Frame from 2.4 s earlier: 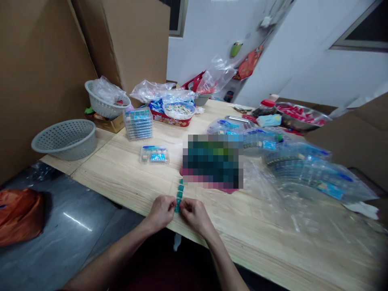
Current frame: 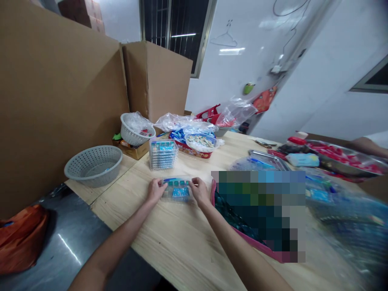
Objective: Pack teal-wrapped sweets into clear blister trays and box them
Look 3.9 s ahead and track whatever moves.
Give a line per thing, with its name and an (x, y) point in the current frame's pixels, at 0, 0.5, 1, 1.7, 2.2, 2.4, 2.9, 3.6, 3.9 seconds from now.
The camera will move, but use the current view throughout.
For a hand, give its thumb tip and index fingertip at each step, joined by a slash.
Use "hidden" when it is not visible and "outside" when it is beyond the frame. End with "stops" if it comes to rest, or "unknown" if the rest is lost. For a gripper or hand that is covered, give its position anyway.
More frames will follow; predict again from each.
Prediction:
clear blister tray with teal sweets: (177, 187) (169, 150) (164, 142) hidden hidden hidden hidden hidden hidden
kit tray with blue pen and beads: (177, 191) (168, 154) (164, 144) stops
teal-wrapped sweet: hidden hidden hidden hidden hidden (258, 231) (238, 266) (229, 250) (221, 248)
left hand: (167, 185)/(165, 185) (156, 154)/(153, 147) (153, 142)/(152, 140) outside outside outside (247, 274)/(243, 264) (229, 250)/(227, 244) (214, 243)/(221, 246)
right hand: (190, 182)/(191, 183) (182, 145)/(182, 146) (173, 141)/(174, 139) (287, 251)/(281, 251) (267, 238)/(252, 232) (265, 237)/(256, 232) (245, 268)/(245, 262) (237, 252)/(239, 251) (231, 251)/(228, 252)

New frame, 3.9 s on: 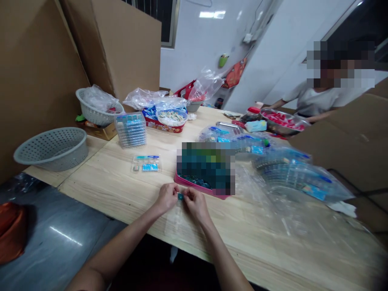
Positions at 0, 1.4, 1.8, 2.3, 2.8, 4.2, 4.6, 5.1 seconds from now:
teal-wrapped sweet: hidden (202, 185) (187, 193) (183, 200) (181, 199) hidden (180, 197) (180, 197)
left hand: (175, 194)/(179, 194) (183, 191)/(186, 192) (187, 195)/(187, 196) (176, 200)/(180, 203) (179, 202)/(183, 200) (186, 201)/(184, 198) (178, 207)/(182, 210) (178, 204)/(181, 211)
right hand: (186, 196)/(183, 197) (203, 187)/(202, 185) (188, 196)/(187, 191) (183, 201)/(185, 200) (186, 200)/(183, 202) (185, 203)/(185, 198) (180, 207)/(184, 209) (197, 177)/(193, 176)

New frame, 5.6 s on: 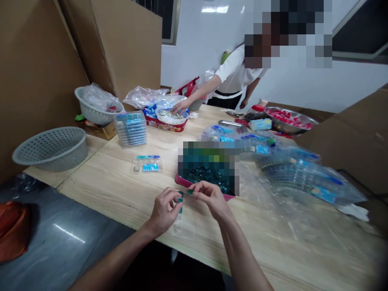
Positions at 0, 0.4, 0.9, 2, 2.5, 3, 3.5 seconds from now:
teal-wrapped sweet: (190, 192) (182, 210) (183, 213) (179, 216) (179, 216) hidden hidden
teal-wrapped sweet: hidden hidden hidden hidden (198, 184) (182, 213) (177, 214)
left hand: (179, 203)/(183, 200) (181, 211)/(180, 211) (182, 213)/(180, 211) (174, 220)/(178, 223) (176, 208)/(180, 207) (180, 217)/(182, 216) (179, 218)/(176, 210)
right hand: (194, 192)/(196, 193) (183, 211)/(186, 210) (185, 215)/(185, 209) (202, 183)/(198, 183) (199, 183)/(198, 183) (184, 210)/(183, 210) (178, 215)/(180, 215)

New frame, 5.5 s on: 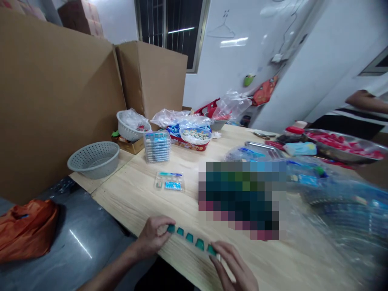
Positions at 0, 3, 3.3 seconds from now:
right hand: (214, 260)/(210, 245) (231, 232)/(232, 223) (342, 263)/(357, 254)

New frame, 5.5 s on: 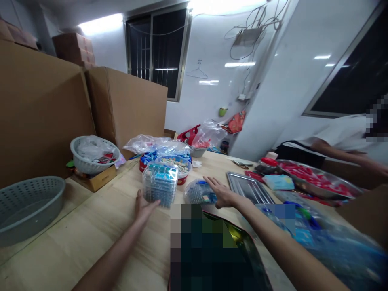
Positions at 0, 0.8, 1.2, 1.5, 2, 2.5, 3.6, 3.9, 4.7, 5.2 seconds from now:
stack of packed blister trays: (160, 184) (134, 176) stops
stack of silver kit trays with blue pens: (200, 192) (199, 192) (174, 196) (155, 210) (134, 257) (138, 268) (133, 269) stops
left hand: (159, 200)/(142, 188) (174, 192)/(165, 186) (172, 187)/(165, 179) (155, 202)/(148, 192) (132, 239)/(133, 221) (131, 240)/(133, 225) (125, 236)/(114, 213) outside unknown
right hand: (216, 206)/(203, 178) (215, 203)/(202, 178) (188, 205)/(174, 177) (170, 222)/(154, 187) outside/(132, 232) (145, 282)/(163, 235) outside unknown

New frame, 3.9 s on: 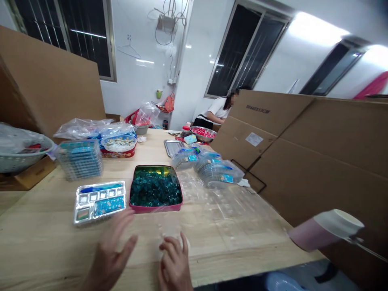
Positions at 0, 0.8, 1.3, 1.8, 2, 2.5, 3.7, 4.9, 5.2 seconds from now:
clear blister tray: (170, 234) (162, 251) (131, 265) (137, 260) (142, 258) (144, 262) stops
clear blister tray: hidden (186, 184) (179, 258) (172, 257) (171, 253) (174, 255) stops
left hand: (133, 233)/(136, 215) (185, 285)/(181, 256) (137, 267)/(131, 274) (146, 266)/(142, 268) (151, 267)/(147, 267) (156, 269)/(153, 266) (141, 228)/(142, 233) (141, 232)/(139, 234) (138, 236)/(138, 238)
right hand: (163, 264)/(159, 265) (189, 186)/(187, 189) (195, 259)/(186, 258) (180, 255)/(177, 248) (177, 249)/(175, 244) (166, 199)/(164, 198) (150, 221)/(146, 225) (144, 232)/(144, 231) (142, 234)/(141, 227)

